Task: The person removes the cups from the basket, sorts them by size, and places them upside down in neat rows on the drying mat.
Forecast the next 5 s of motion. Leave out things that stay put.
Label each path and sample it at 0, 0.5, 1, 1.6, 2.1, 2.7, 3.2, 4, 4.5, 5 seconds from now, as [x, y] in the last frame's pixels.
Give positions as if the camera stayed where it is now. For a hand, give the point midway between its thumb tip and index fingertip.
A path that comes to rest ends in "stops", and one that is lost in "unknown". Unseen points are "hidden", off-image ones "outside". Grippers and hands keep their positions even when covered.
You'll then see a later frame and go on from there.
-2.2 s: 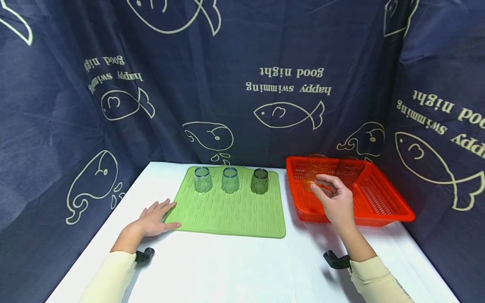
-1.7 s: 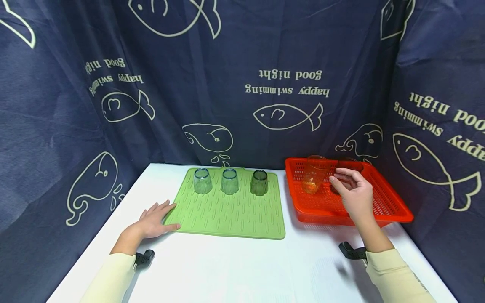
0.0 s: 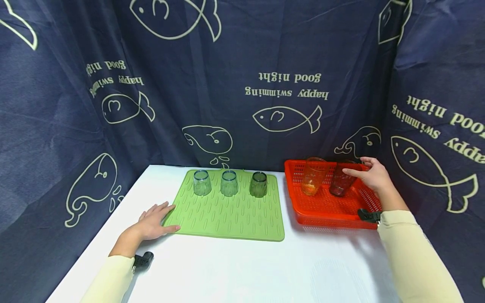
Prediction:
tall smoky gray glass: [343, 178] [343, 178] [343, 178] [343, 179] [343, 180] [343, 178] [342, 174] [336, 175] [318, 183] [299, 196]
left hand: [176, 218] [180, 214] [195, 209] [214, 208] [222, 210] [228, 209] [229, 206] [228, 201] [232, 200] [237, 202]
right hand: [356, 164] [358, 167] [356, 170] [348, 172] [346, 172] [348, 171] [350, 168] [341, 167] [324, 175] [304, 190]

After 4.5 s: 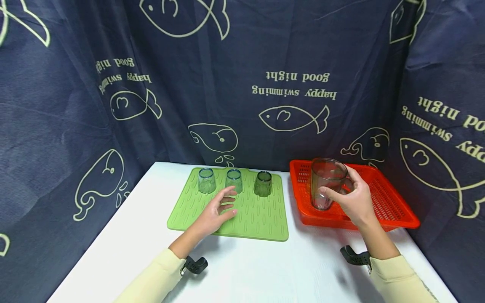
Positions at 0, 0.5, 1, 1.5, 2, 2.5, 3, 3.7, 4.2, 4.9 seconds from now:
tall smoky gray glass: [326, 183] [306, 196] [286, 208] [275, 217] [269, 221] [263, 221] [262, 221] [262, 220] [259, 220] [257, 219]
left hand: [237, 199] [242, 201] [245, 205] [252, 211] [256, 215] [258, 219] [258, 219] [244, 215] [238, 216] [237, 215]
right hand: [331, 176] [310, 191] [289, 205] [274, 215] [265, 223] [263, 225] [262, 225] [274, 218] stops

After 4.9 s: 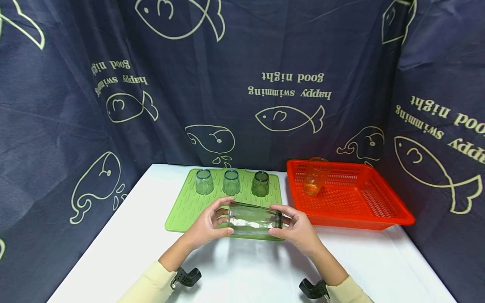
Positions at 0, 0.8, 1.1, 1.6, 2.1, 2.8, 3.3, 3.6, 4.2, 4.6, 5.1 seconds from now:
tall smoky gray glass: [255, 219] [256, 211] [257, 210] [256, 208] [255, 205] [249, 199] [243, 193] [238, 191] [233, 187] [231, 187] [226, 190]
left hand: [234, 215] [205, 208] [194, 208] [184, 213] [181, 216] unknown
right hand: [271, 221] [272, 215] [273, 213] [272, 211] [272, 208] [265, 198] [256, 190] [250, 188] [242, 181] [237, 180] [232, 179]

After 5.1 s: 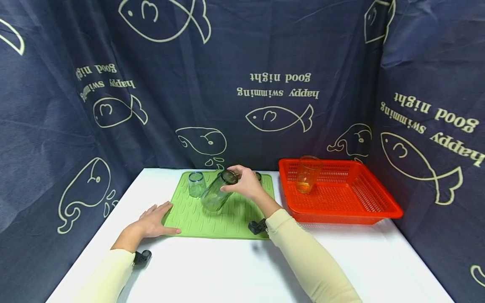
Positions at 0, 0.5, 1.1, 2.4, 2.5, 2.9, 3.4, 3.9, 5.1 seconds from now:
tall smoky gray glass: [218, 192] [212, 193] [209, 196] [205, 197] stops
right hand: [224, 181] [213, 182] [206, 184] [200, 185] [200, 185] [200, 185] [200, 186] [200, 186] [202, 189]

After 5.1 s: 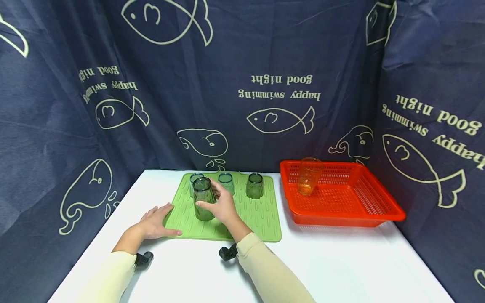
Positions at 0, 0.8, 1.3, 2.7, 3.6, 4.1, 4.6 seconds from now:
right hand: [203, 191] [226, 197] [247, 201] [320, 169] [320, 162] [319, 166] [317, 168]

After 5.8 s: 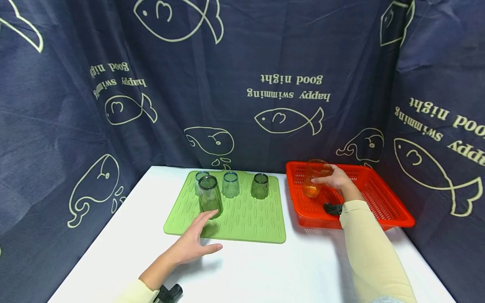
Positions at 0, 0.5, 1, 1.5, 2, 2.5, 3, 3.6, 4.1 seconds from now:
tall amber glass: [314, 178] [314, 178] [317, 177] [319, 177] [316, 180] [312, 180] [306, 186] [290, 202] [277, 217]
left hand: [220, 229] [231, 227] [237, 223] [239, 217] [239, 212] [242, 210] [245, 207] [250, 209] [255, 214]
right hand: [320, 174] [320, 176] [321, 173] [322, 174] [319, 176] [315, 176] [309, 182] [293, 199] [279, 216]

